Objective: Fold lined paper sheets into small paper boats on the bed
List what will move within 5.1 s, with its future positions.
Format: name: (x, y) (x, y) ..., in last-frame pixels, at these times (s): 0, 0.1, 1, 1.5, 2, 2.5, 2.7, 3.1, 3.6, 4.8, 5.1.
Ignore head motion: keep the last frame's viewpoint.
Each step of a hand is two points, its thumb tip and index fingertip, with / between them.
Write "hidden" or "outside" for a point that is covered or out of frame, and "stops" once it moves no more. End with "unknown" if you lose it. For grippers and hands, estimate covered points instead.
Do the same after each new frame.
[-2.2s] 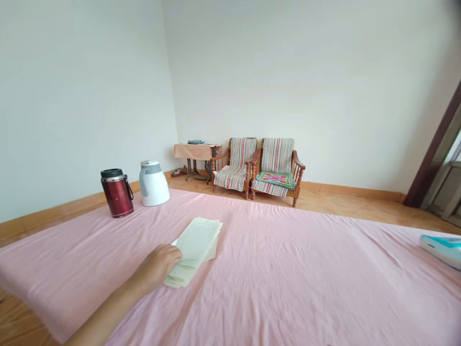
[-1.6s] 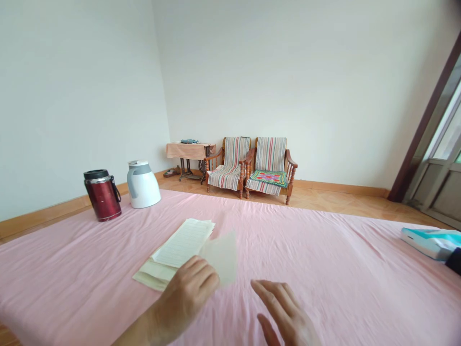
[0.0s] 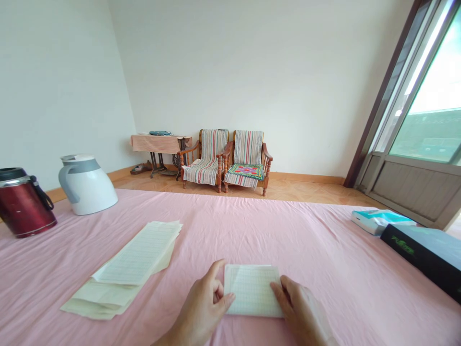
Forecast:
left hand: (232, 296)/(230, 263) (232, 294)/(229, 262) (229, 292)/(231, 280) (229, 291)/(231, 285) (227, 291)/(231, 288) (225, 292)/(234, 290) (224, 292)/(235, 291) (247, 301)/(250, 298) (247, 307)/(252, 299) (235, 323)/(252, 302) (238, 326)/(255, 304)
right hand: (275, 283)/(282, 304) (273, 281)/(279, 298) (275, 280)/(274, 272) (276, 282)/(275, 273) (275, 283)/(274, 276) (276, 283)/(273, 277) (275, 284)/(273, 280) (275, 282)/(272, 280) (279, 281)/(273, 277) (254, 333)/(246, 302) (256, 331)/(246, 304)

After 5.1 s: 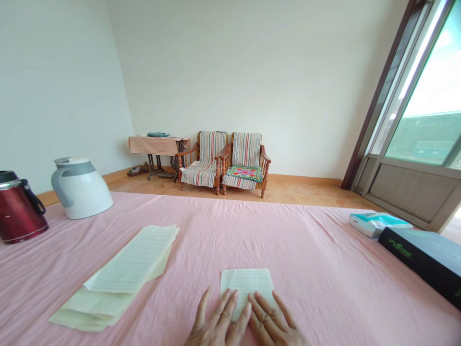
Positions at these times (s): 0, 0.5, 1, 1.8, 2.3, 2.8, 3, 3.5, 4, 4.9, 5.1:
lined paper sheet: (246, 291) (247, 291) (248, 292) (248, 293) (249, 294) (249, 298) (249, 298) (246, 292) (253, 299) (257, 309) (257, 302)
right hand: (254, 342)/(244, 313) (258, 344)/(248, 316) (253, 339)/(255, 300) (267, 330)/(252, 312) (268, 337)/(256, 321) (275, 335)/(270, 321) (286, 329)/(276, 319) (277, 321)/(256, 299) (274, 322)/(263, 306) (274, 322)/(270, 333) (269, 301)/(267, 308)

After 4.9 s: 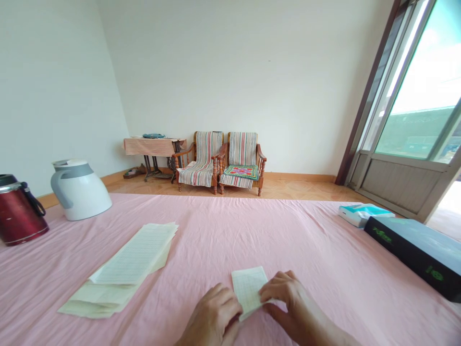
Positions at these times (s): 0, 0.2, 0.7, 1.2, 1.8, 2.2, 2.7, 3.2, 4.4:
left hand: (237, 319)/(241, 325) (235, 309)/(241, 299) (233, 296)/(241, 284) (233, 304)/(244, 292) (233, 305)/(242, 292) (233, 304)/(243, 294) (241, 313)/(244, 294) (243, 328)/(243, 302) (230, 331)/(240, 313)
right hand: (266, 301)/(263, 310) (262, 284)/(261, 291) (264, 279)/(263, 260) (264, 280)/(262, 260) (265, 273)/(265, 257) (265, 272)/(265, 259) (248, 321)/(240, 297) (243, 330)/(243, 298) (275, 310)/(270, 302)

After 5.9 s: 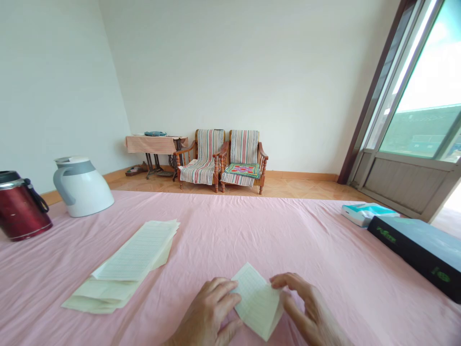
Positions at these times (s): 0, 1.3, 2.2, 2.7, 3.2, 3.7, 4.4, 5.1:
lined paper sheet: (256, 301) (262, 303) (254, 307) (253, 302) (251, 296) (240, 301) (237, 297) (240, 277)
left hand: (239, 321)/(246, 304) (246, 291)/(275, 278) (254, 284)/(268, 282) (246, 278)/(261, 282) (230, 277)/(241, 284) (218, 282)/(227, 291) (202, 305)/(203, 321) (207, 281)/(207, 286)
right hand: (283, 293)/(275, 293) (270, 295)/(270, 257) (269, 303)/(268, 264) (267, 306)/(265, 273) (285, 293)/(268, 266) (266, 309)/(251, 305) (278, 311)/(265, 309) (266, 273)/(276, 290)

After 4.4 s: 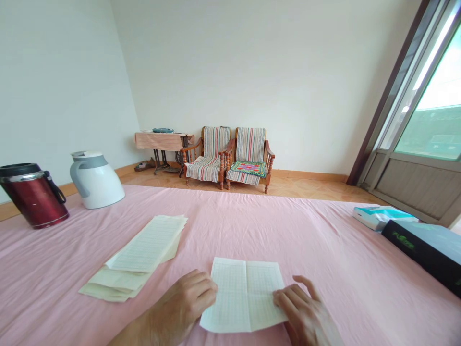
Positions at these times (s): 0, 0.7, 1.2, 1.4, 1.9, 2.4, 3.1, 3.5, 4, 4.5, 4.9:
lined paper sheet: (246, 294) (248, 274) (246, 276) (246, 276) (248, 275) (247, 276) (248, 275) (246, 277) (248, 276) (246, 278) (253, 284)
left hand: (211, 300)/(212, 315) (216, 276)/(216, 281) (212, 275)/(217, 260) (212, 275)/(220, 267) (213, 274)/(221, 277) (225, 288)/(236, 289) (241, 332)/(243, 287) (219, 322)/(230, 287) (207, 298)/(206, 273) (217, 286)/(222, 253) (218, 286)/(224, 255)
right hand: (288, 311)/(275, 308) (275, 272)/(285, 289) (278, 269)/(279, 268) (278, 270)/(279, 264) (279, 270)/(279, 264) (278, 268)/(280, 266) (244, 323)/(241, 285) (265, 328)/(259, 287) (292, 314)/(285, 286) (249, 285)/(244, 253) (251, 287)/(249, 266)

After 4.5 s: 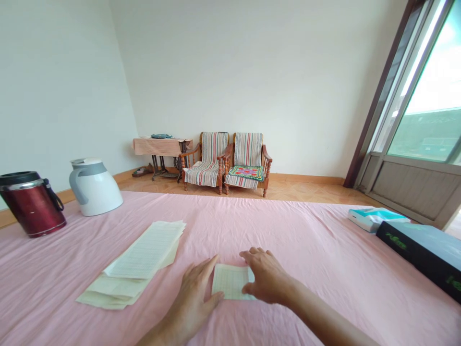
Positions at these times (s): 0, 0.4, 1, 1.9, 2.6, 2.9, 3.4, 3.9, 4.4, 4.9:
lined paper sheet: (243, 283) (250, 289) (249, 288) (242, 295) (248, 292) (249, 293) (245, 291) (257, 270) (243, 290) (240, 277)
left hand: (215, 291)/(220, 258) (216, 291)/(222, 259) (214, 287)/(221, 259) (214, 289)/(228, 286) (218, 292)/(234, 282) (224, 291)/(236, 288) (223, 305)/(231, 309) (211, 308)/(230, 281) (202, 304)/(219, 307) (207, 283)/(211, 269)
right hand: (247, 289)/(242, 257) (248, 291)/(246, 270) (251, 286)/(247, 270) (261, 283)/(248, 284) (263, 294)/(256, 297) (263, 295)/(256, 300) (261, 308)/(257, 303) (265, 289)/(255, 284) (272, 307)/(261, 305) (266, 276)/(263, 268)

